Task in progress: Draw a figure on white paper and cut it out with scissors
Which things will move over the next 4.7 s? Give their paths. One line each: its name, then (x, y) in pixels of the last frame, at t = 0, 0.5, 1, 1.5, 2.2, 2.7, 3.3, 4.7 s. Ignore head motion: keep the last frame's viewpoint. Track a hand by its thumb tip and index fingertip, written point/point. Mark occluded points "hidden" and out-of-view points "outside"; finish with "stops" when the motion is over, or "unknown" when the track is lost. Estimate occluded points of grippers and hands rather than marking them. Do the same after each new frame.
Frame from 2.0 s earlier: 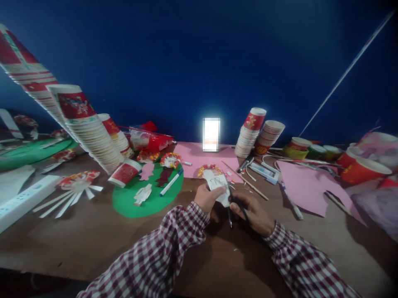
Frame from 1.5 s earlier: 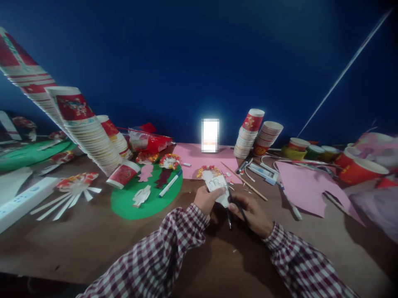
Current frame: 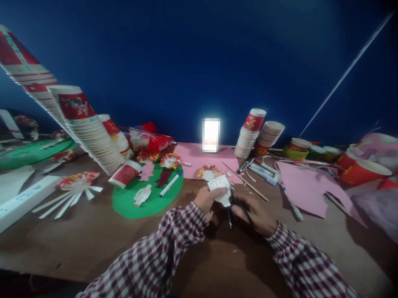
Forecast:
black-handled scissors: (233, 199) (233, 199) (233, 199) (234, 199) (234, 198) (234, 198) (235, 197) (249, 189)
right hand: (232, 207)/(227, 206) (230, 209)/(226, 204) (230, 209)/(225, 204) (229, 209)/(225, 203) (230, 208)/(224, 202) (230, 207)/(224, 203) (230, 206)/(225, 203) (239, 195)/(239, 184)

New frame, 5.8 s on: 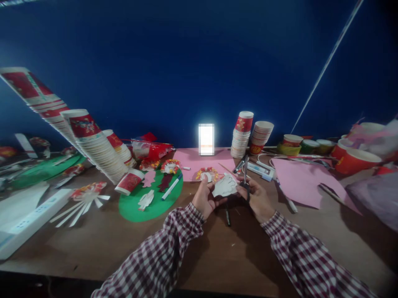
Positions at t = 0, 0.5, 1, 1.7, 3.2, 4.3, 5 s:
white paper with drawn figure: (225, 186) (225, 185) (224, 184) (222, 185) (211, 173) (217, 180) (217, 179)
black-handled scissors: (246, 183) (245, 182) (242, 183) (239, 185) (226, 192) stops
left hand: (207, 175)/(224, 180) (227, 191)/(225, 184) (226, 191)/(222, 188) (224, 189)/(222, 187) (210, 176)/(208, 179) (217, 182)/(214, 184) (218, 182)/(214, 183)
right hand: (235, 186)/(237, 178) (235, 186)/(236, 178) (232, 189)/(233, 180) (230, 192)/(230, 183) (225, 203)/(223, 199) stops

